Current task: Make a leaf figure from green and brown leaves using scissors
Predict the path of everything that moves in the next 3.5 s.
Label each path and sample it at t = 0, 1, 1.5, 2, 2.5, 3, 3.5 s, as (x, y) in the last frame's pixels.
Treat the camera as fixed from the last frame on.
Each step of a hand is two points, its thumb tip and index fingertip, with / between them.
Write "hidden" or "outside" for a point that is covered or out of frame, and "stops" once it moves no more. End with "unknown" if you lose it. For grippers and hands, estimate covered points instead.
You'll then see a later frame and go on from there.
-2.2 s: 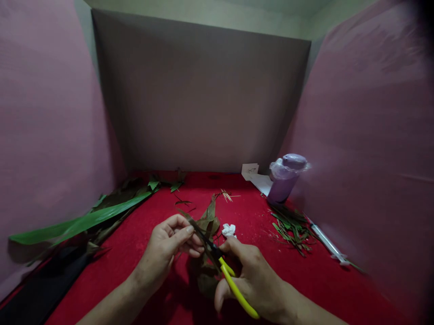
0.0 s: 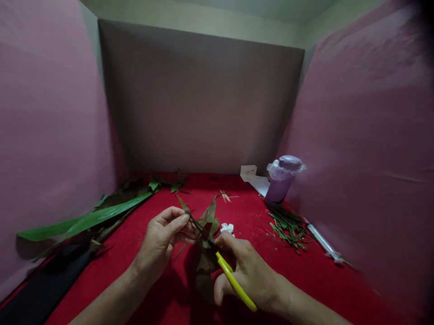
yellow-handled scissors: (219, 257) (230, 231) (230, 238) (230, 240) stops
narrow brown leaf strip: (190, 218) (208, 193) (206, 202) (207, 202) (208, 201) (206, 199) (203, 198)
left hand: (191, 217)/(187, 219) (212, 200)/(208, 200) (211, 210)/(208, 211) (213, 213)/(211, 215) (216, 214)/(212, 218) (217, 215)/(213, 218) (209, 210)/(204, 211)
right hand: (207, 305)/(217, 261) (216, 257)/(232, 230) (213, 269)/(232, 239) (214, 269)/(233, 242) (217, 263)/(230, 243) (225, 251)/(227, 242) (222, 254)/(228, 244)

